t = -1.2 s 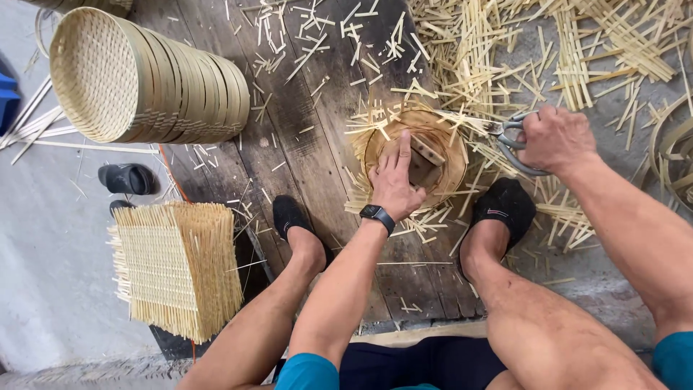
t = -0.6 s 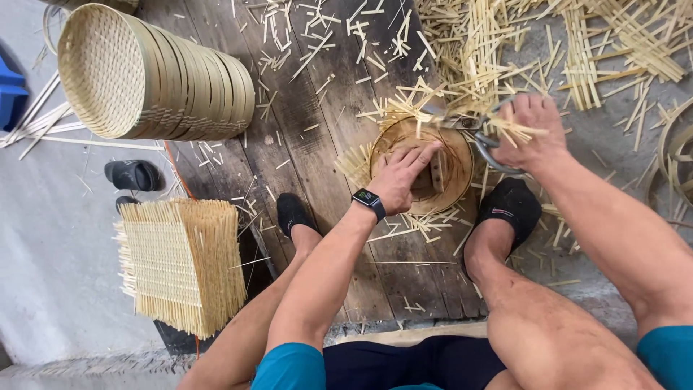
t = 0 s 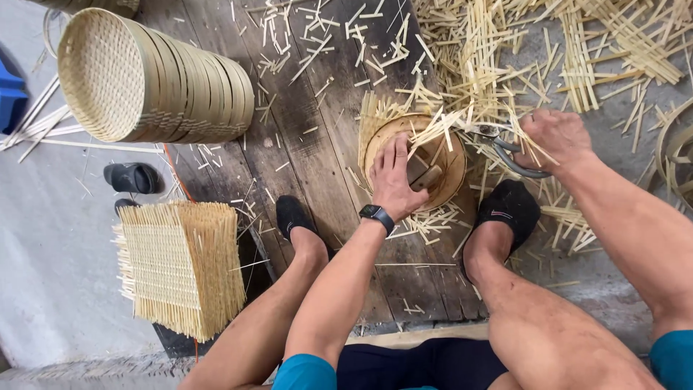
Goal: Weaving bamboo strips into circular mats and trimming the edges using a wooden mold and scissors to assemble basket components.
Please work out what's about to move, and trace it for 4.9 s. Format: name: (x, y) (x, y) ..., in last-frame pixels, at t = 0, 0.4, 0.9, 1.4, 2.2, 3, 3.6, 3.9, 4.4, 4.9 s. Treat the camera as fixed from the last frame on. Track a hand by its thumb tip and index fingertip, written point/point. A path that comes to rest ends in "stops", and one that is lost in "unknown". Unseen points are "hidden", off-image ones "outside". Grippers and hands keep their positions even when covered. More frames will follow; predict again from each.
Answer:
large metal scissors: (496, 138) (485, 132) (489, 132) (490, 137) (492, 143) (563, 92) stops
round wooden mold with block handle: (416, 161) (412, 159) (413, 159) (418, 166) (420, 173) (425, 179) (425, 187) (425, 185) (415, 167) (437, 159)
round woven bamboo tray: (414, 161) (411, 159) (413, 159) (418, 166) (420, 173) (425, 179) (426, 187) (426, 185) (415, 168) (423, 146)
left hand: (423, 192)/(404, 133) (434, 188)/(410, 133) (423, 189)/(423, 137) (409, 196)/(443, 160) (416, 198)/(442, 179) (432, 134)/(425, 130) (377, 180)/(377, 179) (378, 178)/(377, 177) (395, 204)/(398, 202) (396, 171)/(398, 153)
right hand: (519, 146)/(536, 135) (517, 143)/(525, 127) (515, 133)/(523, 134) (504, 131)/(528, 119) (506, 145)/(531, 134) (462, 162)/(471, 161) (471, 188)/(477, 189) (472, 185)/(476, 184) (456, 190)/(457, 193) (432, 180)/(453, 158)

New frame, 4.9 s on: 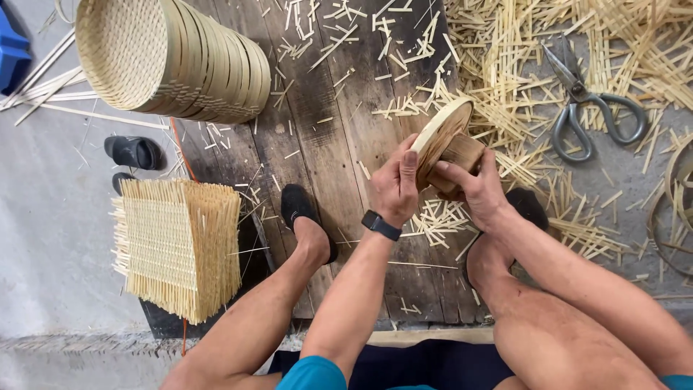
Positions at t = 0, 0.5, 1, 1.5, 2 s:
round wooden mold with block handle: (449, 146) (561, 142) (542, 150) (524, 155) (520, 158)
round woven bamboo tray: (436, 132) (396, 157) (377, 116) (117, 60) (122, 63)
left hand: (409, 153)/(411, 137) (360, 134)/(353, 131) (372, 164)/(380, 152) (155, 103)/(158, 84) (161, 110)/(161, 93)
right hand: (443, 166)/(463, 149) (584, 161)/(557, 135) (569, 168)/(551, 145) (552, 170)/(535, 142) (548, 170)/(535, 147)

